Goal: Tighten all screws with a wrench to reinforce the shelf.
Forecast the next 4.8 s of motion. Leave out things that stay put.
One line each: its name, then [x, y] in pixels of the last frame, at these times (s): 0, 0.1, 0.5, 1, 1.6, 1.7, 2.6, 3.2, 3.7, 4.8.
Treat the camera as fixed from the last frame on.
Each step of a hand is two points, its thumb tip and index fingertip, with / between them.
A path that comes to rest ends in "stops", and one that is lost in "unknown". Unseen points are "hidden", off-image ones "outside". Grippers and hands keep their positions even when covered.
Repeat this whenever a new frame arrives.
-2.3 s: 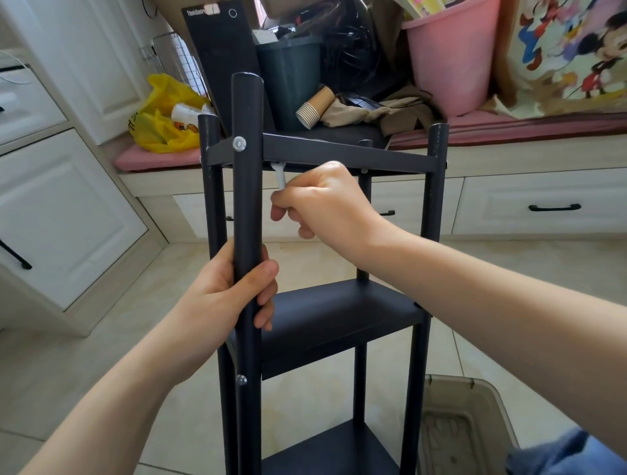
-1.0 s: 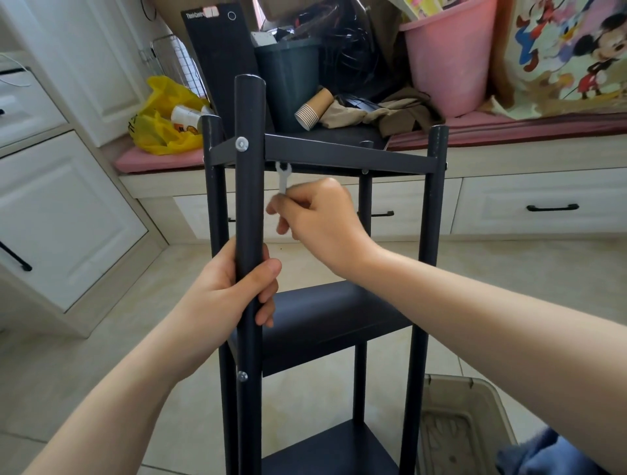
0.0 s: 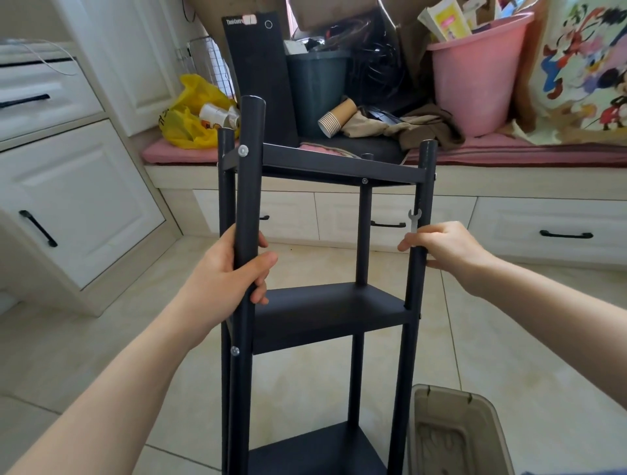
black three-tier shelf: [323, 311] [323, 311] [302, 307] [290, 304] [290, 307] [288, 307] [263, 302] [341, 325] [336, 314] [339, 331]
small silver wrench: [414, 225] [410, 229] [392, 231] [374, 219] [354, 220] [353, 217] [313, 181] [326, 160] [345, 175] [320, 179]
left hand: [272, 252]/[266, 248] [267, 255]/[262, 247] [231, 245]/[221, 242] [206, 250]/[194, 246] [201, 256]/[186, 248] [199, 256]/[183, 245] [350, 272]/[340, 274] [350, 264]/[344, 273] [315, 230]/[312, 259] [304, 232]/[306, 269]
right hand: [402, 240]/[396, 250] [398, 242]/[394, 254] [382, 243]/[379, 256] [367, 235]/[361, 246] [345, 236]/[338, 241] [344, 235]/[336, 240] [305, 203]/[293, 211] [316, 180]/[303, 189] [335, 190]/[320, 205] [319, 185]/[305, 204]

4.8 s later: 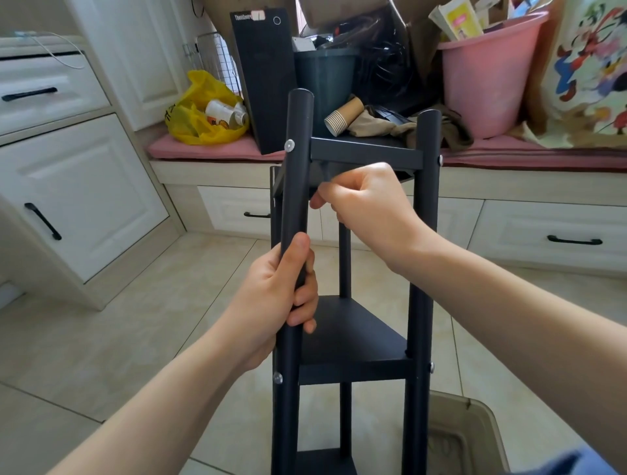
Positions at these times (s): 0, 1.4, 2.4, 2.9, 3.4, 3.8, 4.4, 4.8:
black three-tier shelf: [341, 335] [348, 338] [353, 336] [352, 340] [355, 340] [357, 339] [351, 339] [347, 338]
small silver wrench: [325, 178] [327, 176] [326, 173] [336, 179] [330, 178] [324, 173] [331, 184] [385, 192]
left hand: [308, 233]/[309, 270] [315, 237]/[313, 274] [318, 235]/[317, 274] [318, 238]/[319, 278] [323, 239]/[322, 279] [324, 239]/[319, 280] [318, 237]/[316, 274] [323, 237]/[316, 269]
right hand: [324, 185]/[309, 203] [327, 186]/[326, 210] [318, 177]/[330, 208] [334, 184]/[329, 217] [323, 185]/[351, 220] [313, 179]/[326, 211] [322, 192]/[317, 223] [383, 201]/[378, 239]

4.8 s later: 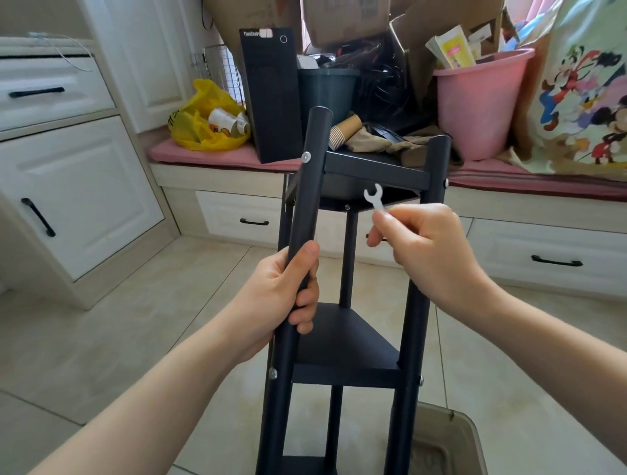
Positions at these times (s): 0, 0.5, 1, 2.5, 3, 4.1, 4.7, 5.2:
black three-tier shelf: [338, 339] [330, 332] [327, 321] [324, 316] [335, 319] [327, 320] [320, 320] [320, 319]
small silver wrench: [378, 206] [404, 202] [397, 190] [311, 182] [321, 182] [307, 195] [294, 190] [292, 186]
left hand: [320, 244]/[312, 274] [318, 248]/[302, 268] [301, 243]/[286, 264] [299, 248]/[316, 255] [311, 243]/[325, 270] [275, 233]/[297, 264] [264, 236]/[285, 265] [264, 235]/[286, 266]
right hand: [377, 213]/[370, 248] [399, 207]/[384, 230] [392, 199]/[374, 217] [315, 196]/[297, 218] [323, 194]/[305, 216] [302, 208]/[292, 216] [288, 202]/[276, 214] [284, 194]/[287, 220]

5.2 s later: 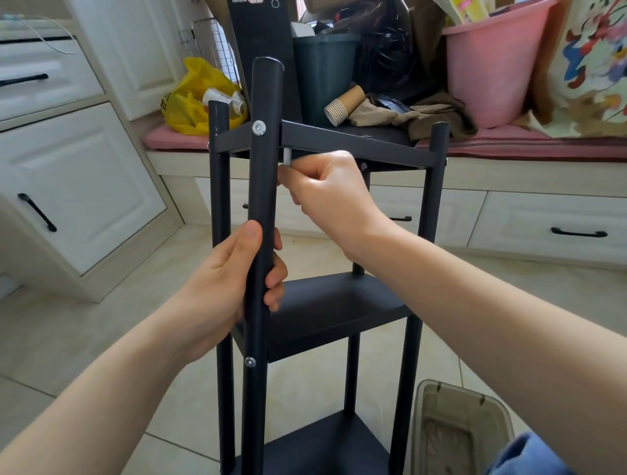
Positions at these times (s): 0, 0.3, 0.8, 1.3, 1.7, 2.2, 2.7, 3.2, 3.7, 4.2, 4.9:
small silver wrench: [287, 160] [280, 158] [281, 158] [291, 162] [292, 160] [289, 166] [287, 172] [292, 162] [291, 156] [293, 160] [404, 212]
right hand: [279, 170]/[283, 198] [274, 167]/[265, 195] [276, 173]/[283, 200] [286, 176]/[283, 200] [283, 171]/[286, 200] [286, 159]/[279, 187] [284, 188]/[290, 212] [286, 173]/[290, 201] [285, 168]/[286, 194] [289, 171]/[285, 197] [404, 220]/[394, 243]

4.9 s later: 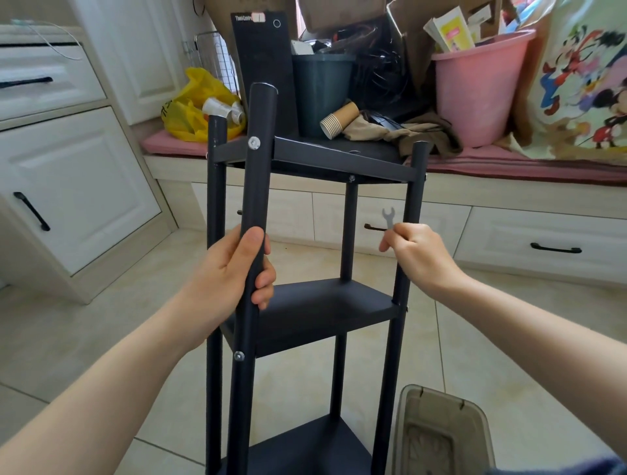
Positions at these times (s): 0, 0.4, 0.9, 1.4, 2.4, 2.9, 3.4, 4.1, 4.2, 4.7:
black three-tier shelf: [313, 311] [311, 309] [283, 301] [268, 308] [277, 303] [283, 302] [275, 307] [324, 317] [321, 314] [312, 313]
small silver wrench: [390, 222] [410, 226] [396, 211] [367, 203] [319, 201] [309, 197] [292, 190] [299, 179] [308, 180] [313, 191]
left hand: [259, 226]/[268, 252] [269, 235]/[254, 250] [217, 235]/[209, 248] [187, 245]/[181, 254] [178, 246]/[173, 249] [205, 279]/[186, 250] [326, 267]/[328, 281] [316, 251]/[319, 265] [308, 249]/[312, 255] [287, 248]/[294, 250]
right hand: [390, 230]/[380, 251] [409, 235]/[399, 251] [387, 221]/[375, 233] [357, 213]/[348, 226] [310, 219]/[302, 234] [300, 215]/[287, 232] [285, 211]/[273, 230] [292, 196]/[281, 218] [300, 201]/[289, 220] [310, 202]/[307, 230]

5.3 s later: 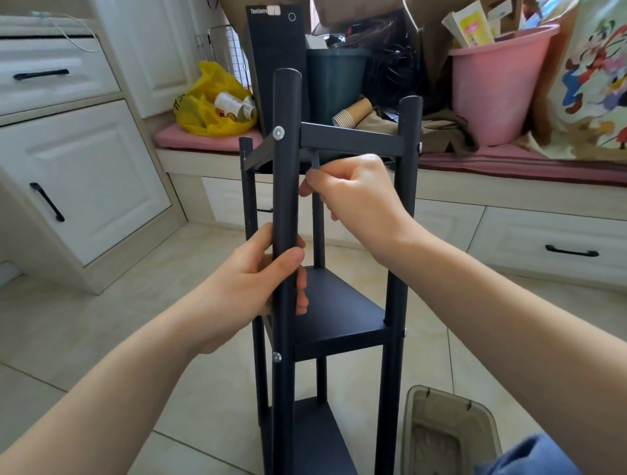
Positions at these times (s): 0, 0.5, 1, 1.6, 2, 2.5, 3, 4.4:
left hand: [300, 249]/[305, 250] [304, 252]/[309, 252] [306, 258]/[308, 254] [300, 256]/[306, 253] [307, 256]/[312, 259] stops
right hand: [312, 173]/[299, 194] [312, 169]/[300, 191] [305, 173]/[301, 203] [304, 173]/[297, 200] [321, 184]/[318, 207] [319, 174]/[313, 197] [313, 172]/[307, 202] [324, 170]/[318, 196]

